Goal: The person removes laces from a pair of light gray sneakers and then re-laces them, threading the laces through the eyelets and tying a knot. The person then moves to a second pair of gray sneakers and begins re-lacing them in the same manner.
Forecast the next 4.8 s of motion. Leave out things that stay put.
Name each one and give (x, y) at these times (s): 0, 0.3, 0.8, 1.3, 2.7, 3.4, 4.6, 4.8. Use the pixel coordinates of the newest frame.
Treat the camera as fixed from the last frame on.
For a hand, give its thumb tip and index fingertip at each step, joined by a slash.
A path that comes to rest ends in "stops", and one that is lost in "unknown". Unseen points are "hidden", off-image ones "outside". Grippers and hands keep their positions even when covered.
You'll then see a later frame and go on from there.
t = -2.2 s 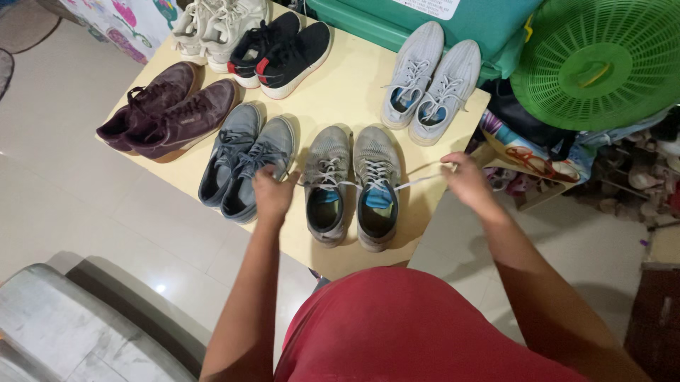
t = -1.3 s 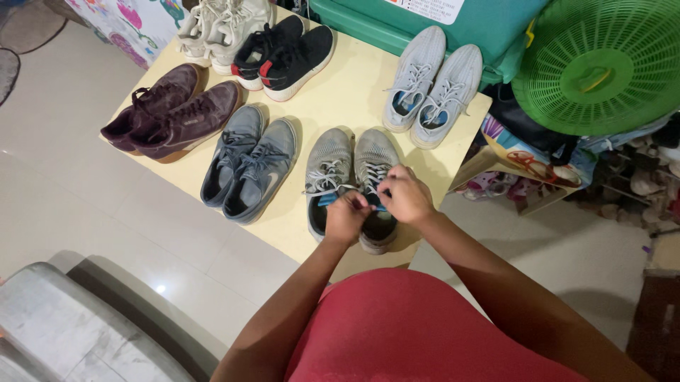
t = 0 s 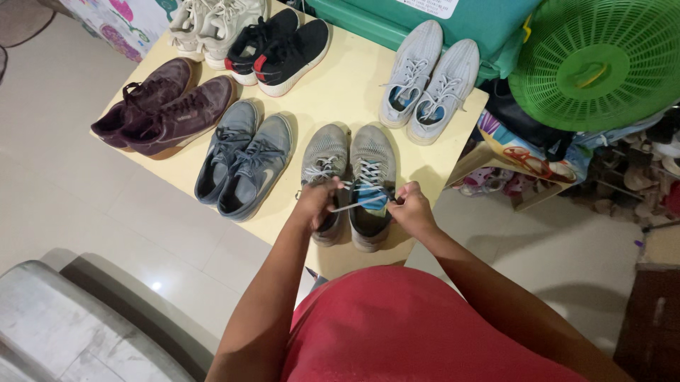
left hand: (337, 179)/(337, 181) (310, 192)/(305, 179) (363, 203)/(351, 202) (355, 200)/(349, 200) (369, 198)/(365, 192) (333, 171)/(334, 176) (358, 189)/(349, 184) (352, 190)/(343, 189)
right hand: (389, 204)/(402, 194) (392, 205)/(402, 197) (368, 197)/(364, 186) (403, 179)/(406, 175) (384, 194)/(397, 190) (394, 195)/(402, 193) (376, 186)/(373, 184) (403, 175)/(402, 174)

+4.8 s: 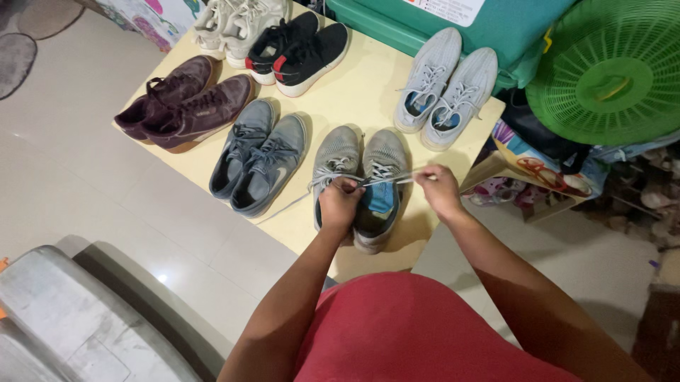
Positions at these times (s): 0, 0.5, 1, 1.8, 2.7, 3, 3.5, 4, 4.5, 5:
light gray shoelace: (384, 178) (370, 177) (385, 178) (372, 175) (366, 173) (355, 175) (359, 175) (362, 174) (378, 174) (383, 175)
left hand: (362, 190)/(354, 189) (364, 192)/(352, 191) (362, 190)/(353, 186) (351, 175)/(352, 165) (318, 158)/(319, 154) (289, 161)/(285, 162) (364, 189)/(358, 185) stops
right hand: (414, 178)/(414, 177) (380, 186)/(379, 187) (446, 173)/(454, 172) (399, 197)/(409, 195) (399, 197)/(410, 195) (395, 198)/(407, 195) (376, 184)/(376, 182) (379, 185)/(376, 174) (440, 158)/(446, 159) (444, 165)/(444, 155)

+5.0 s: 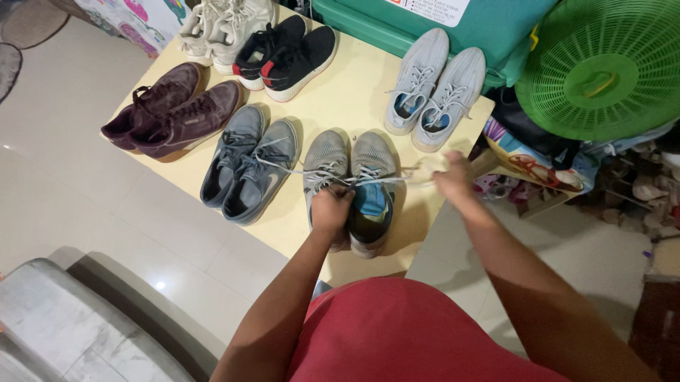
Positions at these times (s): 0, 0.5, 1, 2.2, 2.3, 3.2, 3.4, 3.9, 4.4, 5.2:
light gray shoelace: (377, 178) (373, 178) (368, 177) (352, 174) (353, 176) (346, 173) (347, 175) (362, 176) (356, 177) (376, 177)
left hand: (354, 192)/(348, 192) (355, 193)/(347, 192) (374, 194)/(373, 179) (298, 168)/(293, 163) (300, 168)/(292, 158) (278, 165)/(270, 164) (328, 182)/(308, 171) (351, 190)/(344, 188) stops
right hand: (438, 167)/(438, 157) (406, 168)/(404, 165) (384, 198)/(393, 194) (394, 194)/(402, 193) (394, 194)/(401, 192) (391, 196)/(400, 196) (378, 189)/(389, 190) (396, 172)/(394, 173) (371, 180)/(371, 180) (421, 155)/(421, 152)

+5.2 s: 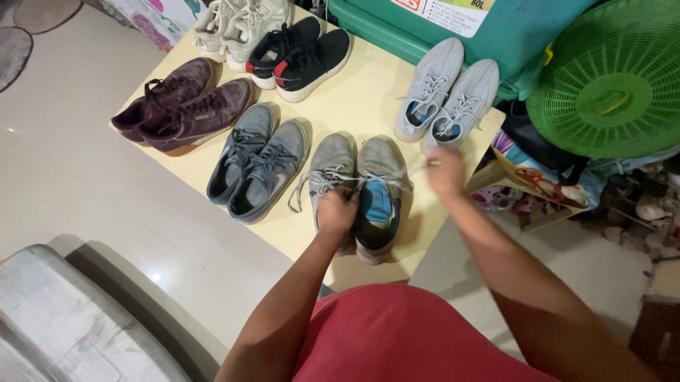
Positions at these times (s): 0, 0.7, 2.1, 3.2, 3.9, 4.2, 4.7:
light gray shoelace: (385, 180) (391, 179) (389, 176) (407, 175) (420, 172) (418, 171) (415, 178)
left hand: (358, 194)/(351, 192) (369, 182)/(368, 171) (364, 195)/(357, 193) (360, 197)/(353, 195) (356, 196)/(349, 195) (361, 200)/(352, 184) (385, 194)/(378, 188)
right hand: (430, 160)/(430, 157) (390, 206)/(400, 192) (376, 183)/(375, 180) (441, 151)/(443, 149) (448, 156)/(445, 156) (432, 167)/(445, 149) (395, 203)/(401, 197)

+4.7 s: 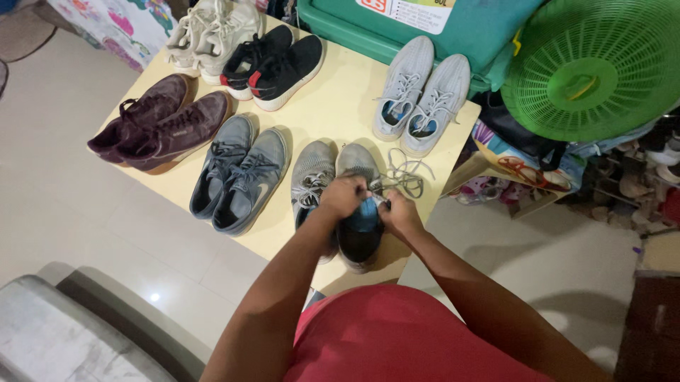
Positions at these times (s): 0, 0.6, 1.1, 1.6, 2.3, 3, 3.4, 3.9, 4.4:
light gray shoelace: (398, 177) (394, 177) (360, 185) (379, 182) (348, 178) (366, 179) (354, 181) (397, 177) (382, 214)
left hand: (369, 195)/(362, 190) (366, 191)/(366, 182) (284, 172)/(279, 171) (360, 188)/(358, 190) (336, 180)/(322, 165) (339, 200)/(347, 188) (373, 196)/(366, 190) (365, 189)/(357, 188) (364, 194)/(358, 191)
right hand: (380, 204)/(386, 197) (378, 203)/(381, 199) (382, 202)/(386, 196) (379, 205)/(382, 201) (377, 187)/(381, 188) (395, 177)/(396, 177) (372, 189)/(372, 190) (435, 158)/(435, 157) (389, 174)/(384, 154)

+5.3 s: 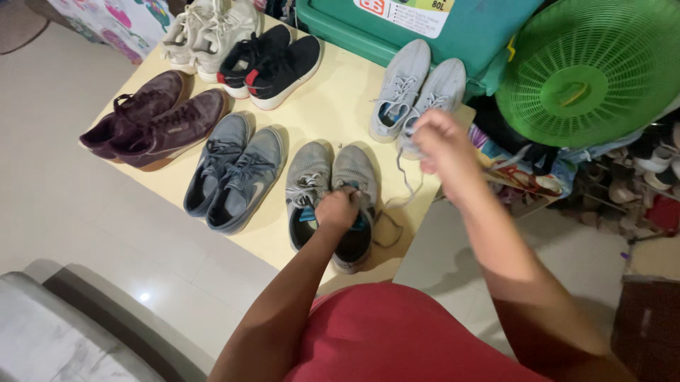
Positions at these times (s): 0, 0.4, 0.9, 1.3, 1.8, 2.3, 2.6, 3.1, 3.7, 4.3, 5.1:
gray knit sneaker with blue tongue: (354, 206) (360, 206) (355, 206) (357, 206) (368, 206) stops
gray knit sneaker with blue tongue: (308, 194) (308, 194) (308, 194) (308, 194) (310, 202) (308, 201) (307, 203) (312, 209) stops
light gray shoelace: (399, 198) (397, 196) (405, 181) stops
light gray shoelace: (305, 190) (305, 190) (305, 190) (305, 190) (305, 190) (305, 190) (305, 190) (311, 197) (314, 203) stops
left hand: (360, 193)/(355, 191) (345, 227)/(352, 207) (352, 164)/(348, 159) (357, 163)/(350, 140) (319, 220)/(321, 213) (346, 209)/(338, 198) (309, 223)/(307, 215) (312, 210)/(314, 209) (323, 215)/(323, 209) (296, 200)/(294, 194) (254, 194)/(250, 194)
right hand: (419, 133)/(418, 135) (400, 210)/(394, 198) (416, 191)/(416, 183) (355, 210)/(374, 184) (380, 216)/(390, 173) (378, 220)/(363, 204) (362, 209)/(356, 202) (320, 209)/(325, 202) (331, 208)/(334, 207) (335, 211)/(336, 210) (362, 202)/(363, 201)

